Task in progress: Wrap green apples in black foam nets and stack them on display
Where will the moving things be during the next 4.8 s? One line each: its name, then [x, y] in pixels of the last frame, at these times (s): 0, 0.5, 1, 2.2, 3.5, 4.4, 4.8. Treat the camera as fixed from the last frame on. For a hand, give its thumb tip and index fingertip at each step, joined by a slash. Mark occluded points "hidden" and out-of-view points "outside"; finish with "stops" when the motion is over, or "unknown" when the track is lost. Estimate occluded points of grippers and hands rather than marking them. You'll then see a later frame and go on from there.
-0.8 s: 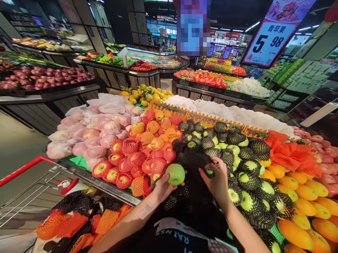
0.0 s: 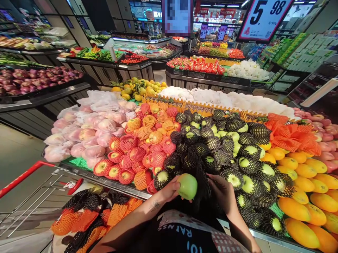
green apple: [187, 186] [187, 188] [187, 184] [185, 166] [195, 183] [208, 186] [202, 192]
black foam net: [202, 186] [202, 189] [203, 185] [211, 192] [201, 185] [212, 187] [203, 192]
left hand: [181, 184]/[194, 183] [180, 185]/[196, 182] [181, 181]/[195, 180] [185, 169]/[191, 160] unknown
right hand: [207, 180]/[205, 176] [203, 187]/[203, 178] [214, 179]/[212, 180] [218, 175]/[215, 179] [208, 172]/[202, 169] [204, 194]/[214, 173] [205, 200]/[200, 179]

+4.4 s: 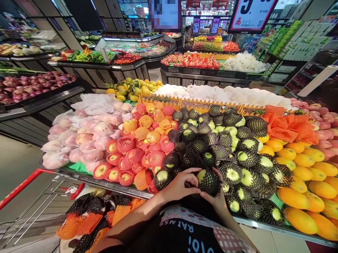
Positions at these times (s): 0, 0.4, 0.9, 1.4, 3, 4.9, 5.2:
green apple: [207, 181] [200, 188] [202, 194] [187, 161] hidden hidden hidden
black foam net: [211, 183] [201, 188] [203, 195] [188, 161] hidden hidden hidden
green apple in black net: [256, 126] [256, 126] [256, 126] [256, 126] [256, 126] [250, 123] [234, 155]
left hand: [202, 191]/[195, 188] [196, 180]/[190, 181] [198, 222]/[207, 175] [186, 170]/[187, 151] [196, 182]/[196, 182] [191, 174]/[190, 177] [203, 202]/[205, 171]
right hand: [203, 190]/[213, 169] [204, 196]/[199, 175] [213, 195]/[203, 180] [217, 179]/[214, 169] [224, 173]/[219, 173] [237, 128]/[242, 127] unknown

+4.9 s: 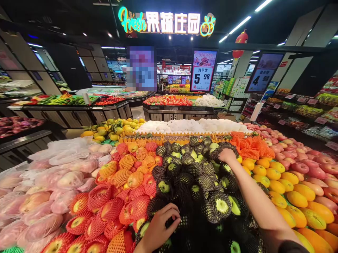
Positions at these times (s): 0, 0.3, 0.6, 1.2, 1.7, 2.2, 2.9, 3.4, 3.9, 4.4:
green apple in black net: [219, 151] [214, 183] [204, 244] [182, 220] [186, 225] [187, 230] [195, 229] [172, 214] [169, 221] [171, 227]
left hand: [179, 217]/[179, 221] outside/[194, 208] outside/[203, 225] [180, 226]/[179, 208] [185, 233]/[187, 209] [190, 243]/[187, 217] [183, 226]/[184, 216] [175, 231]/[169, 199] [169, 234]/[173, 209] [166, 246]/[177, 218]

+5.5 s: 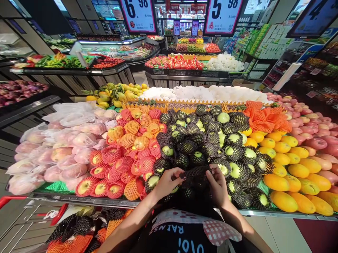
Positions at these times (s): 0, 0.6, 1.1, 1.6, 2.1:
black foam net: [195, 177] [194, 180] [181, 174] [180, 172] [175, 168]
green apple in black net: hidden [235, 140] [230, 137] [214, 137] [213, 138]
left hand: [186, 178]/[186, 177] [192, 182]/[189, 177] [174, 175]/[173, 176] [174, 174]/[172, 174] [168, 170]/[167, 169]
right hand: [206, 171]/[207, 171] [199, 182]/[201, 179] [222, 140]/[232, 134] [212, 144]/[213, 130] [219, 148]/[227, 143]

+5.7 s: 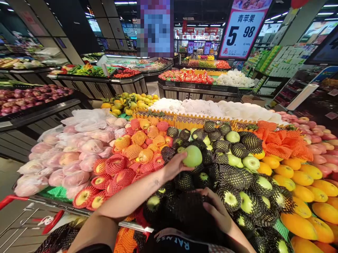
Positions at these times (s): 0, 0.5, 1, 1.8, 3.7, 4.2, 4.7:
black foam net: [187, 207] [197, 226] [209, 236] [199, 212] hidden hidden [230, 195]
green apple: [192, 156] [196, 181] [200, 215] [197, 210] hidden hidden [231, 196]
green apple in black net: [173, 132] [173, 132] [173, 132] [173, 132] [173, 131] [182, 127] [213, 181]
right hand: [203, 202]/[197, 200] [203, 215]/[205, 214] [208, 214]/[211, 215] [220, 197]/[210, 189] unknown

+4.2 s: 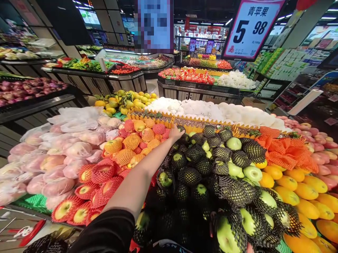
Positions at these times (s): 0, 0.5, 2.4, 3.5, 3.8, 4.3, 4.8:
green apple in black net: [180, 130] [212, 204] hidden hidden hidden hidden hidden
left hand: [185, 131]/[175, 125] [206, 212]/[224, 178] outside outside outside outside outside

